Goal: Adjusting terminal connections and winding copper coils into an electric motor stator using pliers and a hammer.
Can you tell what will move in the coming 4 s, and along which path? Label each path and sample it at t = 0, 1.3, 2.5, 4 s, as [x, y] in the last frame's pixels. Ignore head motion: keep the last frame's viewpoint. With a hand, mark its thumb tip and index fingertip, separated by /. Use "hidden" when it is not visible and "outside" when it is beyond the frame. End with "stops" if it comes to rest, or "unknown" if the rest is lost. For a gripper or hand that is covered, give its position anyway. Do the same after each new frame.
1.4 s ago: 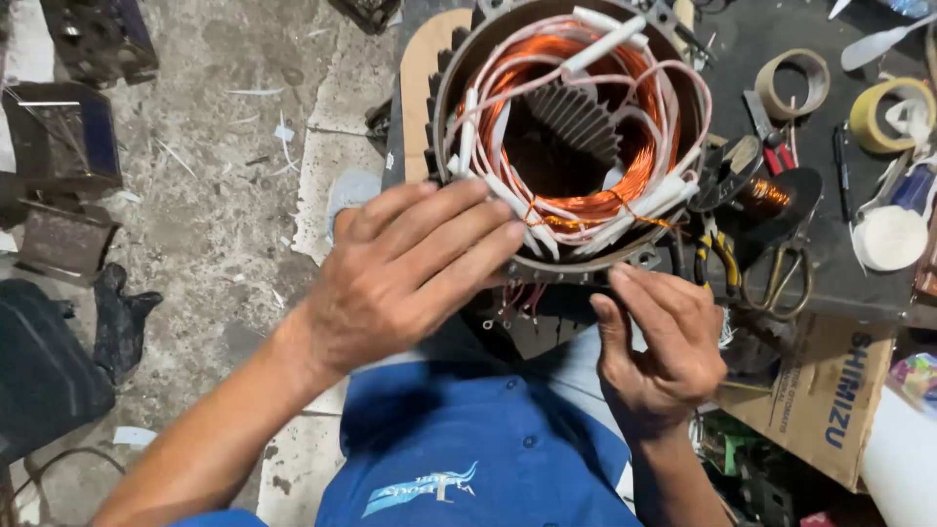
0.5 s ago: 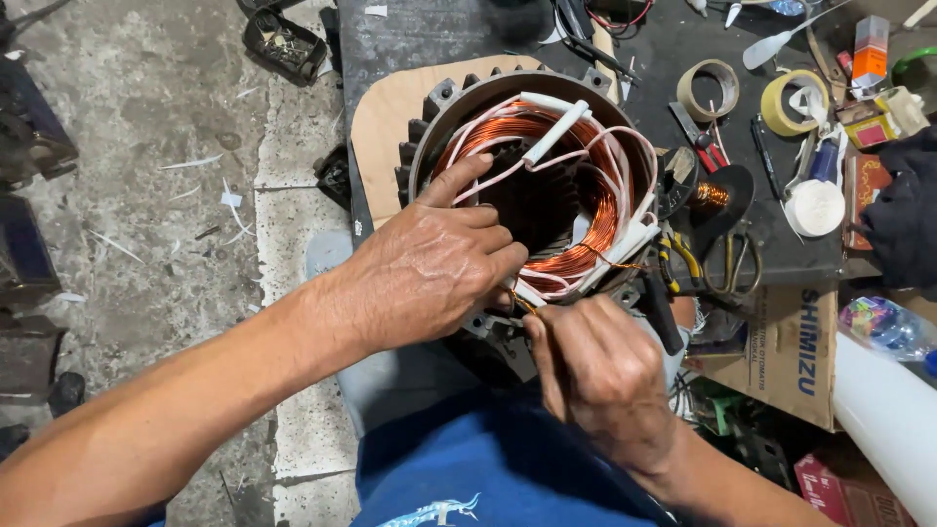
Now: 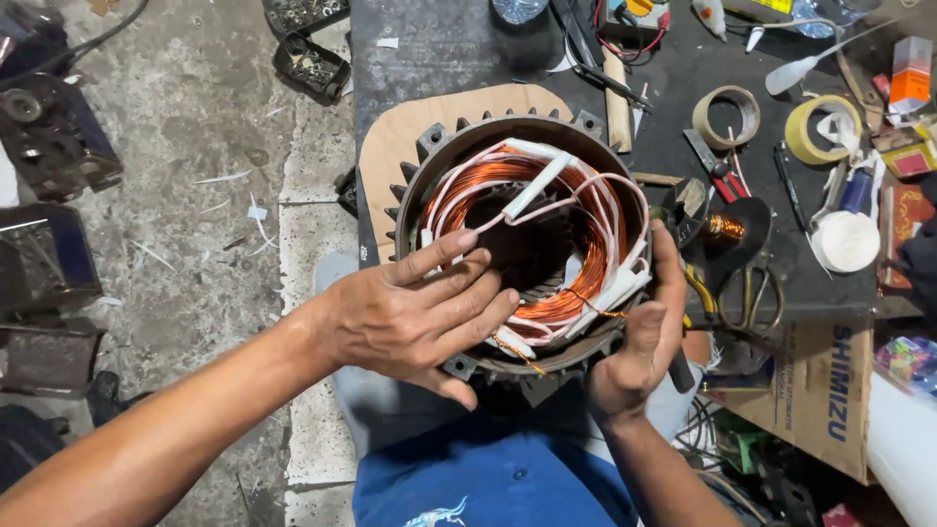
motor stator with copper windings: [524, 246] [554, 239] [529, 247] [535, 244]
yellow and black long-nose pliers: [700, 290] [687, 275] [722, 334] [635, 349]
left hand: [476, 418]/[513, 295] [563, 344]/[574, 299] [556, 353]/[535, 325] [544, 334]/[546, 345]
right hand: [659, 304]/[666, 232] [648, 298]/[668, 285] [748, 363]/[749, 332] [592, 346]/[617, 338]

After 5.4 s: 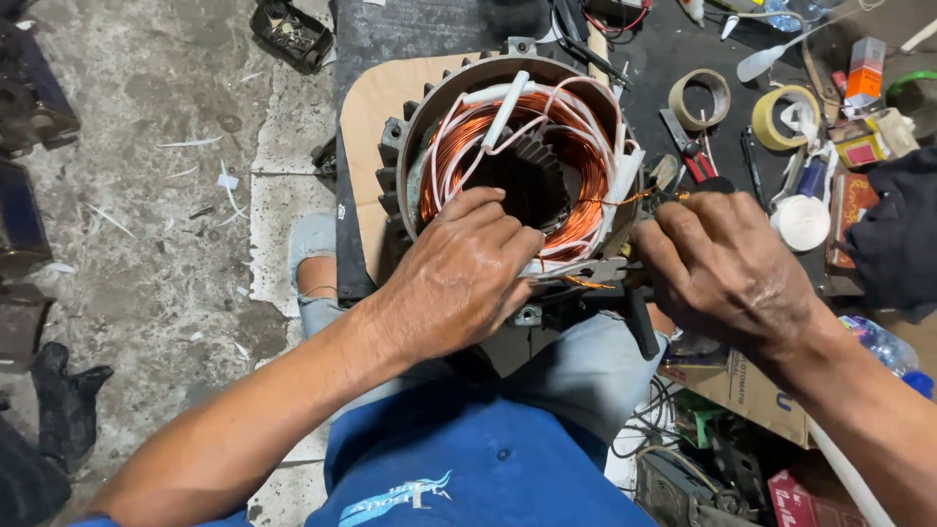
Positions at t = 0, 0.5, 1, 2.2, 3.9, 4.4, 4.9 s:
motor stator with copper windings: [520, 176] [516, 178] [526, 166] [543, 177] [506, 157] [512, 171] [507, 156]
yellow and black long-nose pliers: [632, 271] [601, 338] [642, 268] [648, 276] stops
yellow-faced hammer with black grip: [638, 310] [638, 310] [638, 310] [724, 252] [653, 247] [622, 280] [620, 185]
left hand: [525, 285]/[525, 256] [542, 281]/[538, 249] [558, 265]/[564, 240] [560, 277]/[550, 247] [541, 265]/[524, 231] [537, 275]/[522, 236] [494, 241]/[496, 260]
right hand: [652, 241]/[643, 222] [590, 370]/[597, 346] [629, 269]/[655, 273] [669, 268]/[651, 265] [770, 372]/[741, 317] [719, 382]/[685, 333] [710, 346]/[651, 274]

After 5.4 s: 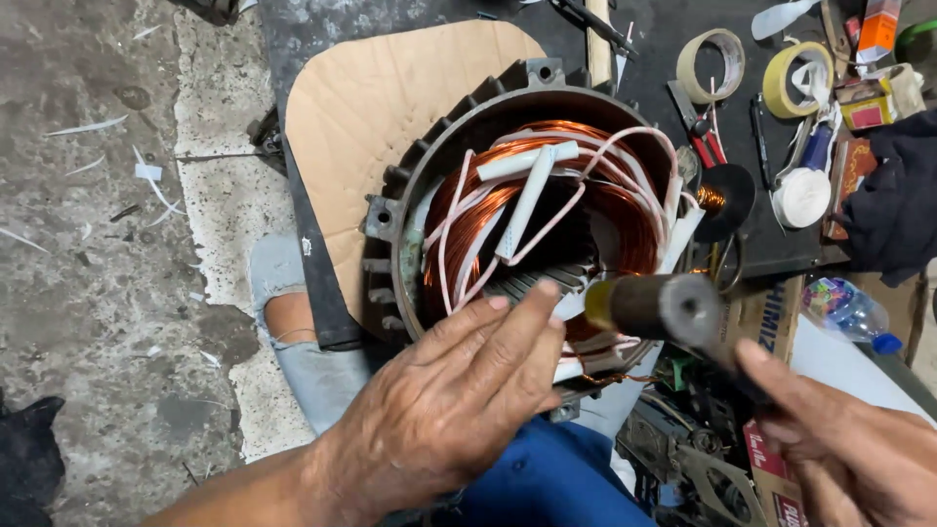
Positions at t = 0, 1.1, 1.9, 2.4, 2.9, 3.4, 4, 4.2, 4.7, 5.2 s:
motor stator with copper windings: [536, 242] [533, 259] [561, 278] [561, 265] [543, 261] [539, 264] [534, 269] [532, 270] stops
yellow and black long-nose pliers: [673, 310] [673, 310] [673, 310] [668, 297] [664, 286] [740, 352] [699, 347] [688, 359] [651, 369] [643, 413]
yellow-faced hammer with black grip: [725, 356] [641, 404] [673, 303] [636, 347] stops
left hand: [567, 395]/[561, 330] [537, 389]/[508, 350] [543, 370]/[569, 335] [521, 369]/[549, 355] [545, 384]/[544, 346] [548, 379]/[536, 362] [537, 381]/[533, 367] stops
right hand: [792, 422]/[754, 350] [719, 441]/[681, 394] [669, 316]/[679, 287] [632, 277]/[645, 258] [655, 290]/[659, 285] [744, 290]/[740, 269] [693, 252]/[645, 250] [679, 262]/[635, 247] [659, 275]/[591, 273] [655, 322]/[671, 300]

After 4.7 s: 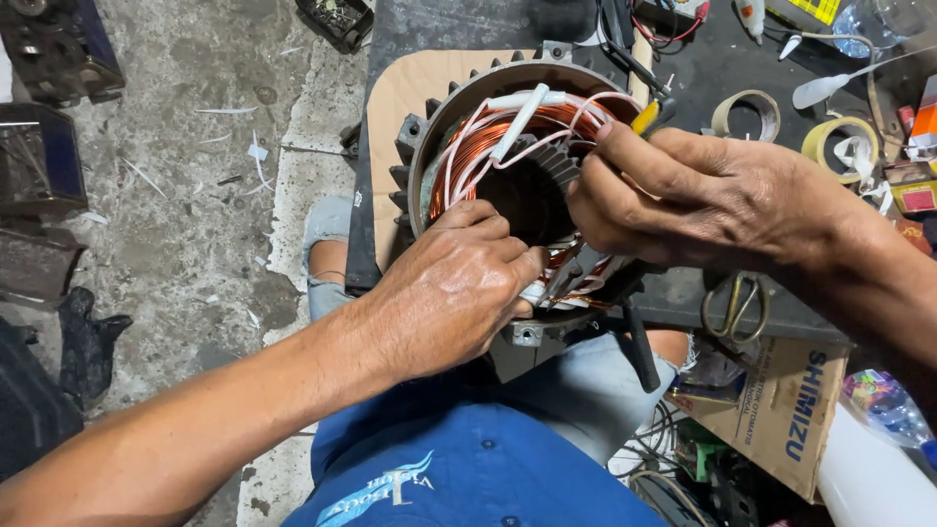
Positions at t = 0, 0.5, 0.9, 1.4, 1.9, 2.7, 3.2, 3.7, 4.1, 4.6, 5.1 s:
motor stator with copper windings: [536, 193] [531, 194] [535, 197] [529, 189] [534, 185] [532, 185] [530, 187] [536, 194] [539, 195] [547, 192] [564, 194]
yellow and black long-nose pliers: [603, 234] [596, 276] [586, 361] [733, 322] [640, 257] [621, 260] [598, 269] [588, 349] [596, 393] [674, 296] [678, 294]
left hand: [528, 298]/[513, 281] [523, 296]/[518, 284] [533, 300]/[520, 278] [526, 293]/[513, 279] [524, 297]/[522, 269] [524, 298]/[526, 262] [518, 297]/[524, 270] [534, 303]/[538, 269] [532, 304]/[553, 261] [563, 301]/[566, 236] [539, 295]/[556, 262]
right hand: [632, 185]/[577, 180] [623, 224]/[645, 221] [565, 389]/[575, 404] [791, 296]/[778, 276] [659, 203]/[654, 186] [641, 194]/[614, 175] [618, 212]/[612, 192] [577, 382]/[587, 387] [580, 410]/[576, 406] [664, 309]/[696, 309] [594, 301]/[602, 293]

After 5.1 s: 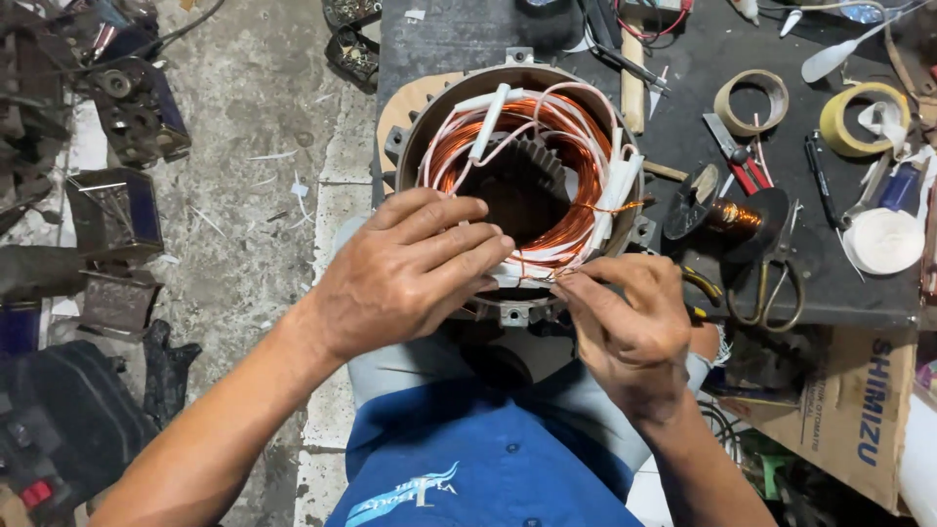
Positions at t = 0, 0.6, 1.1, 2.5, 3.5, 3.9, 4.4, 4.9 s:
motor stator with copper windings: [517, 184] [507, 183] [519, 178] [480, 179] [473, 171] [474, 170] [482, 180] [477, 184]
yellow-faced hammer with black grip: [626, 313] [626, 313] [626, 313] [626, 313] [626, 313] [626, 313] [626, 313] [634, 281]
left hand: [500, 278]/[512, 246] [522, 325]/[519, 247] [444, 267]/[404, 183] [440, 295]/[440, 281] [467, 258]/[474, 265] [456, 264]/[477, 246] [484, 277]/[473, 263] [510, 271]/[506, 236]
right hand: [563, 284]/[566, 274] [646, 268]/[658, 255] [678, 202]/[643, 173] [457, 327]/[466, 284] [492, 272]/[493, 270] [478, 268]/[479, 265] [641, 303]/[657, 289] [646, 304]/[651, 281]

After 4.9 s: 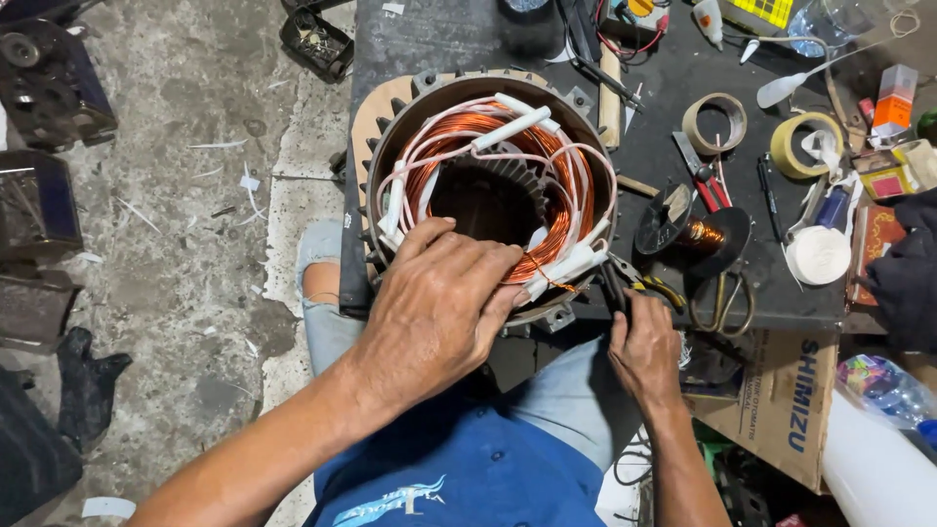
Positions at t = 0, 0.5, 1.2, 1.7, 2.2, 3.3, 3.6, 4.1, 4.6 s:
motor stator with copper windings: [490, 202] [490, 193] [486, 194] [488, 190] [487, 200] [479, 179] [483, 187] [500, 200] [503, 198]
yellow-faced hammer with black grip: [615, 290] [759, 294] [745, 268] [602, 220] [629, 250] [578, 248] [723, 245] [623, 283] [612, 315]
left hand: [523, 292]/[519, 257] [523, 288]/[498, 260] [526, 279]/[490, 276] [485, 280]/[490, 282] [515, 286]/[499, 270] [505, 277]/[465, 235] [506, 286]/[491, 234] [533, 298]/[518, 283] [545, 302]/[524, 279]
right hand: [625, 312]/[629, 289] [764, 372]/[782, 312] [765, 414]/[721, 285] [745, 333]/[676, 235] [743, 335]/[687, 266] [661, 335]/[619, 241] [741, 343]/[730, 245] [630, 309]/[640, 277] [642, 303]/[662, 271]

